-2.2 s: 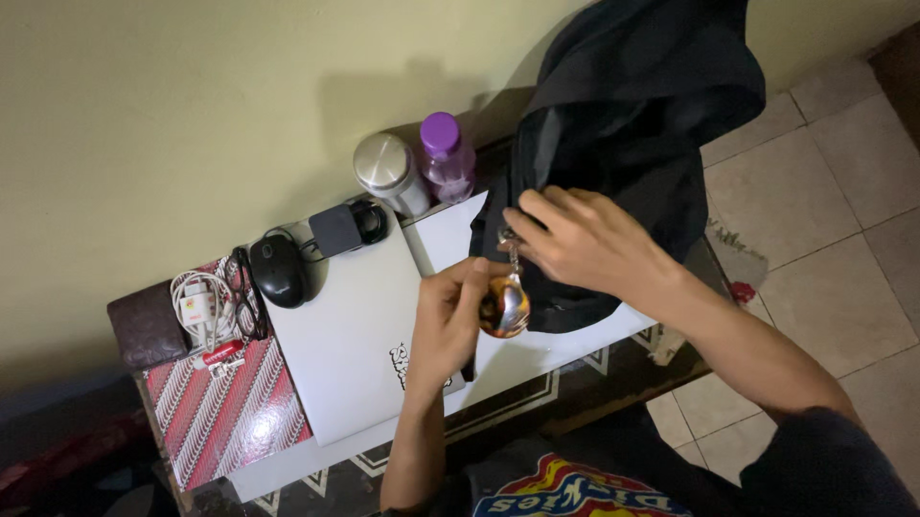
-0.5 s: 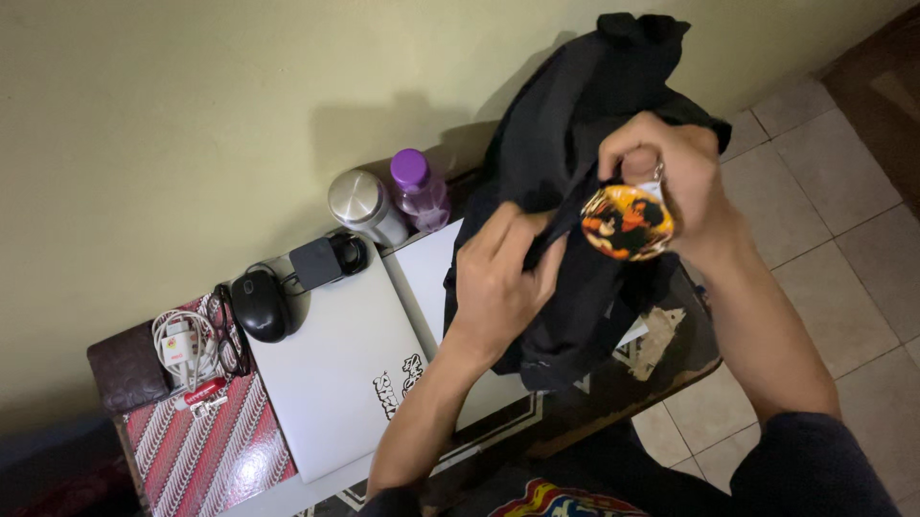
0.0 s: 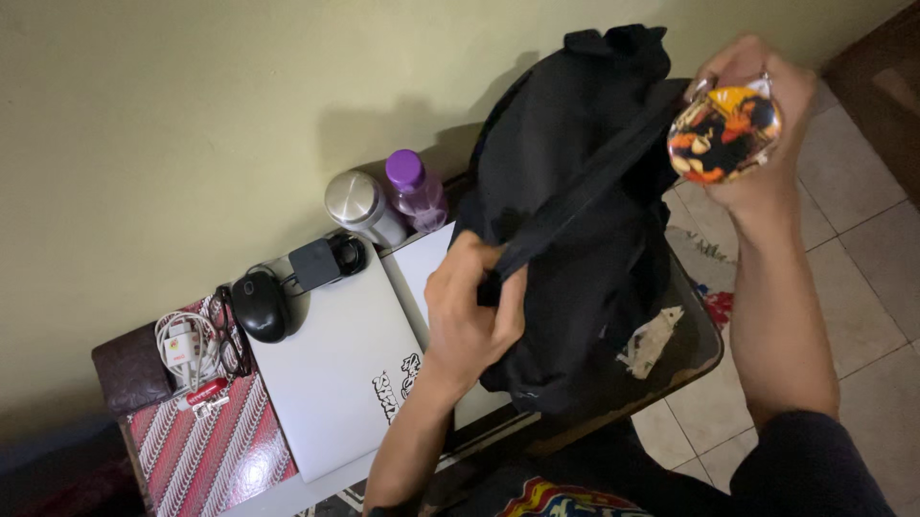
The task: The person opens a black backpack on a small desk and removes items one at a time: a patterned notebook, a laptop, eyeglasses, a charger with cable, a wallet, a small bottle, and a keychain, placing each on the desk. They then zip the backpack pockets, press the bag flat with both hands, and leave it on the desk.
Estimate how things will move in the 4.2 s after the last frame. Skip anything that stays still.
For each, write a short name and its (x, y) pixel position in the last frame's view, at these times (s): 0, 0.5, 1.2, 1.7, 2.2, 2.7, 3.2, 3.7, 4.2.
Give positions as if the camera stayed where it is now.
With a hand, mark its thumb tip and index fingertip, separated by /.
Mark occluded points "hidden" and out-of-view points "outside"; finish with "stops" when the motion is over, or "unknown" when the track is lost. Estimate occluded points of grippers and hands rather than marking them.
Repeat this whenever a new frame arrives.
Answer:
black backpack: (575, 215) (600, 243) (605, 233) (612, 196) (635, 181) (618, 183) (628, 167) (605, 168) (601, 141)
round orange picture keychain: (723, 134) (733, 166) (765, 178) (788, 171) (752, 249) (724, 243) (697, 237) (672, 231) hidden
left hand: (524, 255)/(506, 254) (621, 170)/(579, 160) (648, 147)/(664, 53) (664, 80)/(683, 35) (670, 51)/outside (637, 137)/(642, 49) (470, 180)/(465, 193) (496, 213)/(477, 208) (696, 247)/(724, 219)
right hand: (674, 126)/(719, 117) (677, 169)/(729, 131) (714, 182)/(766, 149) (765, 161)/(814, 122) (714, 257)/(717, 188) (727, 98)/(738, 96) (875, 107)/(895, 67) (726, 156)/(770, 117) (639, 231)/(646, 216)

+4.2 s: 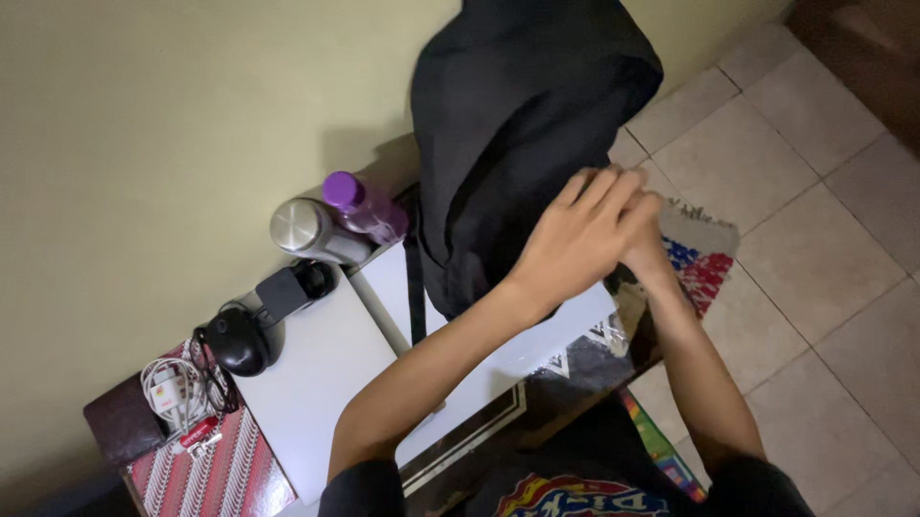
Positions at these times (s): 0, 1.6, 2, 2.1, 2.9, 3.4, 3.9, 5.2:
black backpack: (525, 136) (542, 192) (528, 188) (522, 188) (501, 139) (524, 147) (518, 150) (538, 157)
round orange picture keychain: hidden (738, 163) (654, 222) (638, 223) (619, 191) (681, 168) (691, 124) hidden
left hand: (622, 230)/(642, 199) (621, 39)/(627, 17) (537, 12)/(515, 4) (536, 7)/(509, 6) (593, 189)/(588, 162) (590, 219)/(593, 194) (581, 234)/(592, 211) (445, 124)/(433, 99)
right hand: (589, 216)/(594, 200) (733, 123)/(722, 131) (637, 203)/(647, 202) (617, 211)/(630, 212) (625, 175)/(611, 182) (658, 126)/(659, 143) (672, 79)/(669, 93) (666, 79)/(712, 44)

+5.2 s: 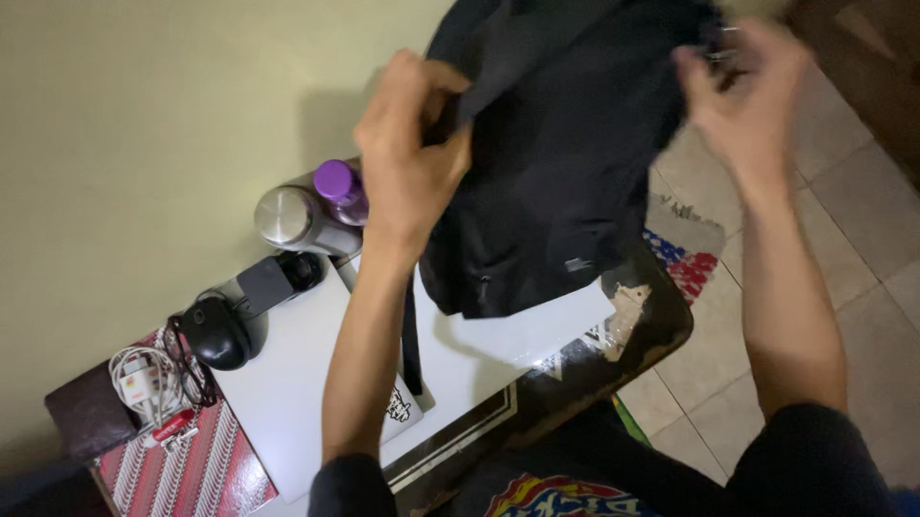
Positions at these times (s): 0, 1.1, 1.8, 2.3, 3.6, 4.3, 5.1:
black backpack: (553, 151) (568, 128) (558, 236) (561, 252) (544, 220) (545, 239) (538, 233)
left hand: (460, 110)/(452, 84) (448, 186)/(439, 143) (478, 242)/(423, 209) (619, 143)/(665, 96) (544, 294)/(530, 274) (466, 246)/(424, 229) (441, 240)/(412, 206)
right hand: (689, 73)/(741, 38) (805, 41)/(824, 17) (680, 168)/(691, 152) (650, 296)/(656, 287) (642, 255)/(630, 236) (621, 201)/(631, 184) (586, 182)/(599, 149)

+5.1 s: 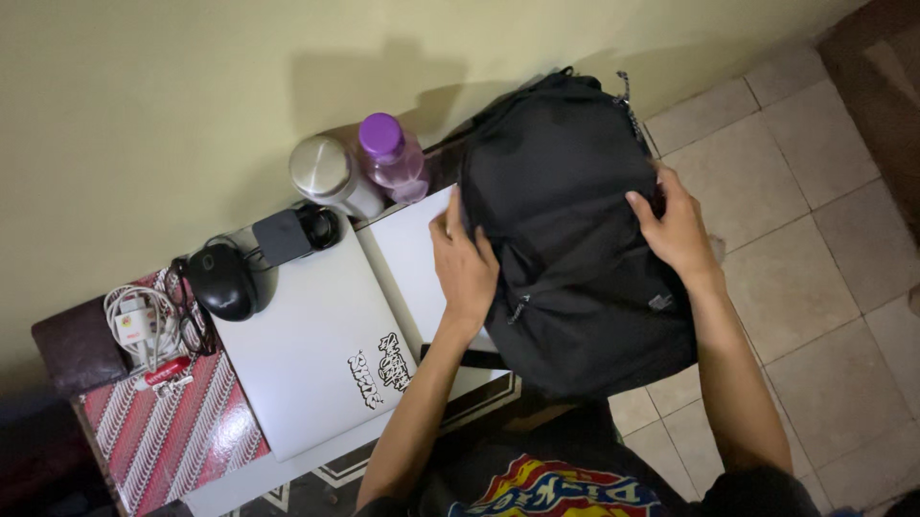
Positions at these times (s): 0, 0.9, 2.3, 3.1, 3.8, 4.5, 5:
left hand: (479, 230)/(457, 190) (553, 205)/(515, 138) (570, 299)/(532, 249) (569, 293)/(534, 247) (509, 348)/(467, 301) (451, 350)/(402, 307) (456, 346)/(405, 299)
right hand: (631, 193)/(649, 162) (549, 158)/(546, 112) (604, 261)/(630, 221) (600, 251)/(626, 213) (547, 309)/(568, 266) (515, 316)/(528, 267) (512, 316)/(525, 266)

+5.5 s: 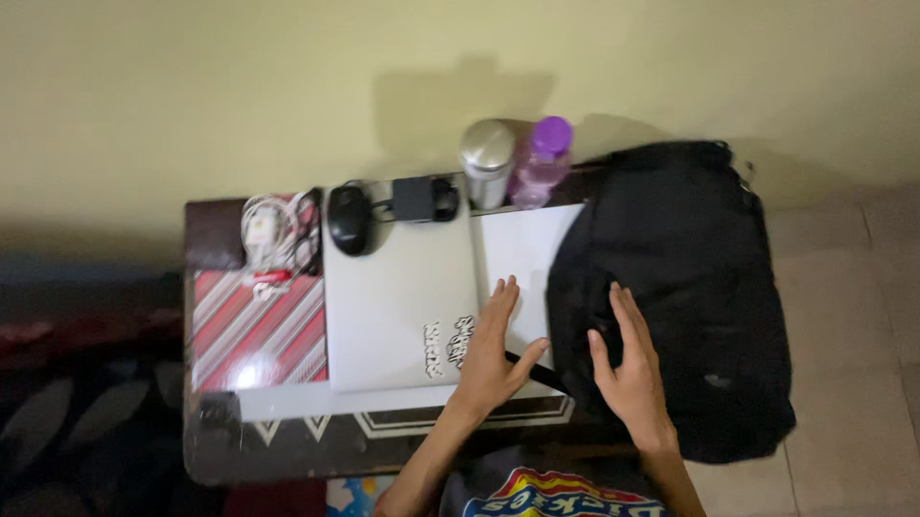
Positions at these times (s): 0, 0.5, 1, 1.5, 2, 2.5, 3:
left hand: (545, 344)/(513, 285) (445, 357)/(396, 313) (361, 374)/(311, 346) (378, 367)/(331, 332) (437, 342)/(397, 299) (465, 338)/(432, 290) (442, 369)/(396, 310)
right hand: (593, 333)/(615, 288) (497, 345)/(497, 293) (427, 366)/(413, 315) (440, 361)/(429, 309) (497, 350)/(496, 299) (547, 345)/(557, 300) (671, 359)/(689, 323)

